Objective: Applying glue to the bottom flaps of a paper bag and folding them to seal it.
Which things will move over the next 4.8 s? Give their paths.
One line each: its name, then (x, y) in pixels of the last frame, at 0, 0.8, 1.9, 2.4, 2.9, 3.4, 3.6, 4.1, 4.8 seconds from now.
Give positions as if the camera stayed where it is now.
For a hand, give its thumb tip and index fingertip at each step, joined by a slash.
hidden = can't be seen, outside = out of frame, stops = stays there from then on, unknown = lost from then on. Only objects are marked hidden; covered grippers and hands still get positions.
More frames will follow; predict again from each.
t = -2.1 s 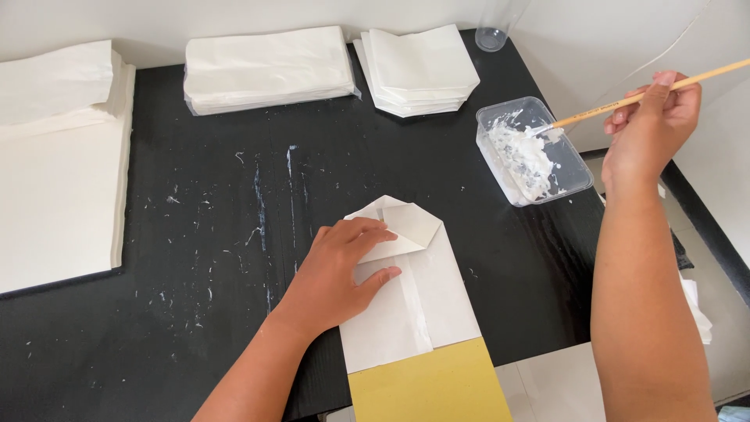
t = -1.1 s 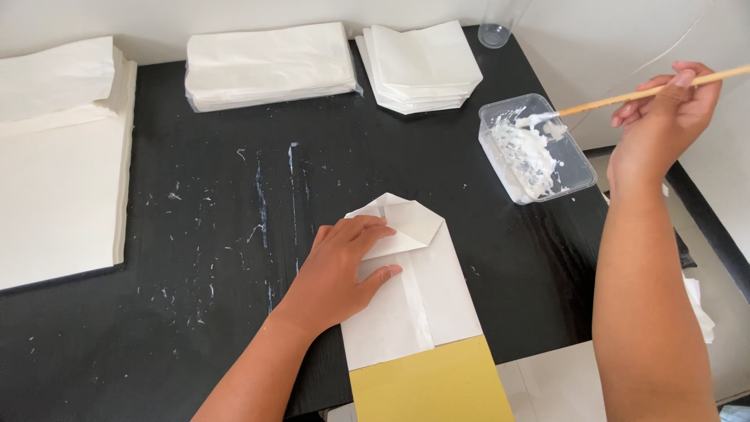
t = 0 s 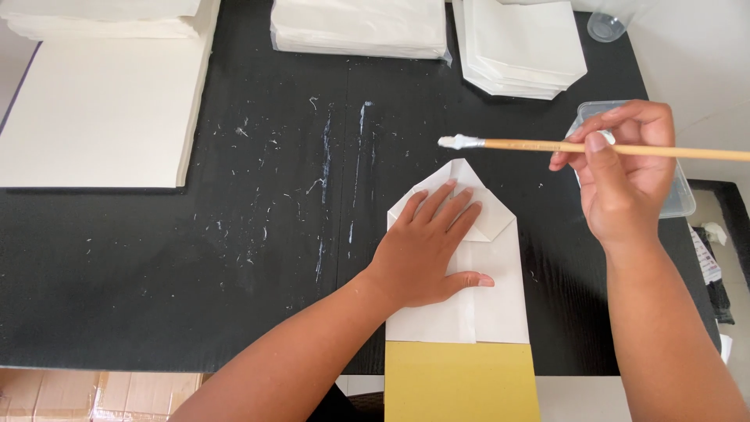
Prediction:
wooden glue brush: (598, 149) (593, 160) (590, 161) (595, 155) (596, 167) (600, 164) (600, 160) (600, 141) (605, 152)
right hand: (592, 134)/(609, 123) (586, 151)/(605, 124) (561, 155)/(588, 129) (574, 140)/(601, 123) (568, 154)/(596, 137) (579, 149)/(606, 133) (570, 143)/(596, 130) (573, 124)/(593, 117) (588, 138)/(610, 122)

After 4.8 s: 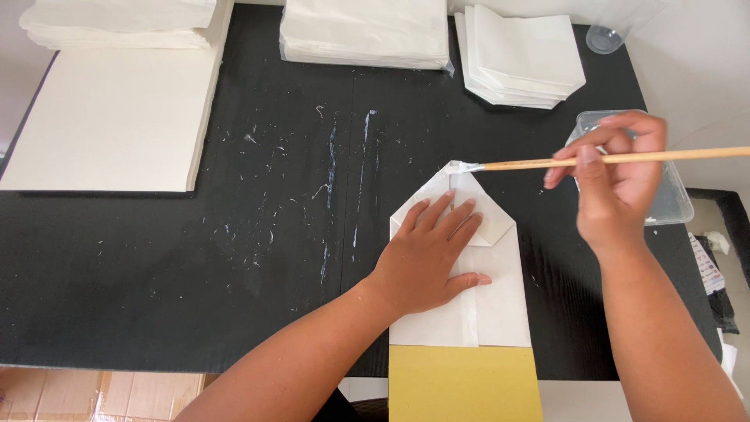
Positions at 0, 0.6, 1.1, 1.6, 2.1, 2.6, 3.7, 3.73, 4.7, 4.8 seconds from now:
wooden glue brush: (600, 159) (603, 155) (597, 161) (605, 155) (609, 156) (609, 155) (605, 161) (605, 162) (625, 173) (620, 172)
left hand: (488, 279)/(477, 218) (488, 279)/(477, 218) (489, 280)/(477, 217) (488, 279)/(478, 217) (489, 279)/(476, 218) (489, 280)/(477, 219) (489, 268)/(469, 208) stops
right hand: (584, 146)/(604, 131) (568, 141)/(585, 130) (558, 150)/(577, 133) (584, 140)/(606, 124) (591, 142)/(605, 127) (590, 142)/(606, 127) (569, 148)/(579, 135) (573, 149)/(583, 135) (599, 160)/(615, 142) (584, 162)/(599, 140)

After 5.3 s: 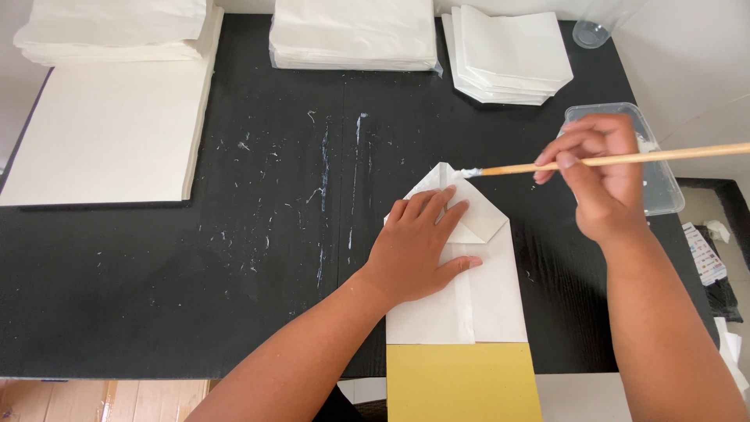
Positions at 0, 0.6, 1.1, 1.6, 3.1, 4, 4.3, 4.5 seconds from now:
wooden glue brush: (602, 162) (608, 135) (609, 144) (606, 145) (691, 109) (615, 90) stops
white paper bag with yellow card insert: (452, 295) (453, 295) (453, 295) (453, 295) (453, 297) (455, 305) (454, 321) (454, 323)
left hand: (479, 259)/(462, 206) (478, 259)/(461, 207) (478, 258)/(461, 208) (478, 260)/(462, 207) (466, 244)/(457, 212) (431, 232)/(411, 174) (430, 246)/(422, 184) (431, 248)/(431, 204)
right hand: (564, 156)/(574, 136) (590, 117)/(604, 110) (610, 117)/(622, 111) (571, 137)/(585, 123) (665, 110)/(720, 89) (457, 237)/(464, 174) (460, 251)/(462, 186) (459, 252)/(456, 191)

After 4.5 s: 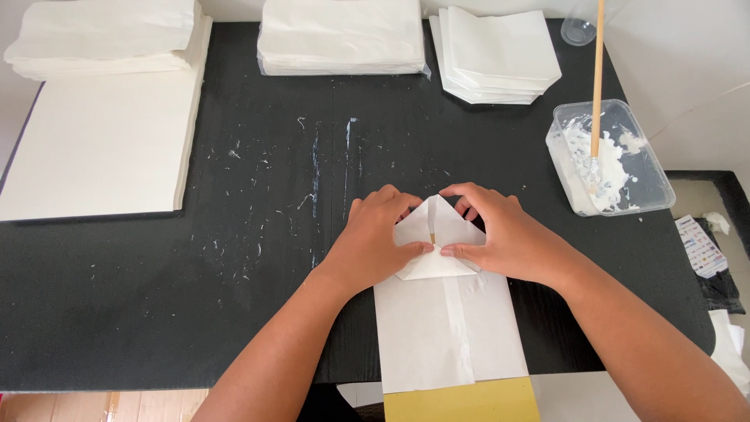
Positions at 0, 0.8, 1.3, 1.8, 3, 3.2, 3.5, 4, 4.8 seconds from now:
left hand: (422, 251)/(421, 207) (416, 246)/(428, 232) (417, 234)/(430, 218) (418, 230)/(430, 213) (414, 238)/(423, 232) (413, 234)/(423, 229) (410, 244)/(421, 234) (413, 261)/(423, 247) (419, 271)/(421, 238)
right hand: (450, 254)/(446, 193) (455, 250)/(448, 230) (456, 243)/(445, 217) (457, 244)/(444, 216) (456, 244)/(447, 234) (450, 241)/(444, 230) (437, 243)/(434, 236) (452, 256)/(444, 249) (466, 253)/(448, 235)

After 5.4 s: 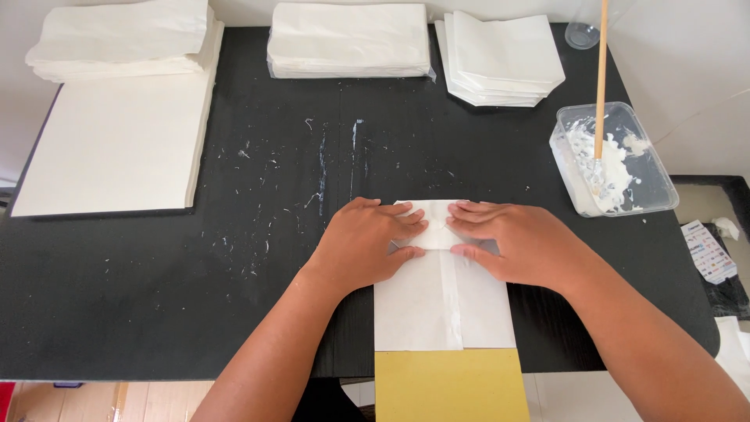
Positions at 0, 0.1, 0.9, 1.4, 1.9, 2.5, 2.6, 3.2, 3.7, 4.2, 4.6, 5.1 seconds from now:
left hand: (421, 252)/(424, 227) (421, 253)/(423, 227) (412, 243)/(415, 205) (413, 252)/(415, 189) (417, 256)/(420, 186) (418, 247)/(431, 192) (416, 251)/(432, 207) (420, 252)/(421, 205) (400, 219)/(398, 177) (411, 247)/(418, 214) (415, 248)/(425, 216) (413, 247)/(424, 234)
right hand: (459, 250)/(451, 226) (469, 234)/(461, 219) (464, 236)/(452, 217) (450, 246)/(436, 229) (466, 238)/(451, 220) (463, 239)/(452, 217) (465, 235)/(455, 217) (463, 235)/(454, 216) (459, 234)/(451, 211) (459, 228)/(454, 210) (461, 228)/(451, 209) (455, 244)/(444, 219)

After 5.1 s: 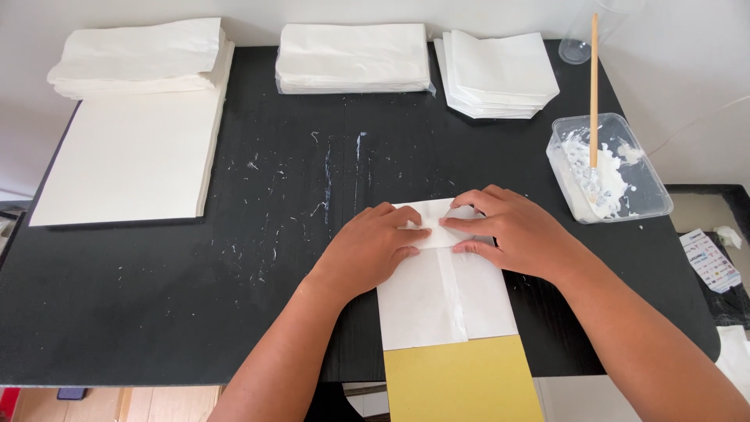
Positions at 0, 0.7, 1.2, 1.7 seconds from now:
left hand: (416, 253)/(426, 240) (416, 256)/(421, 235) (406, 255)/(413, 238) (406, 241)/(416, 234)

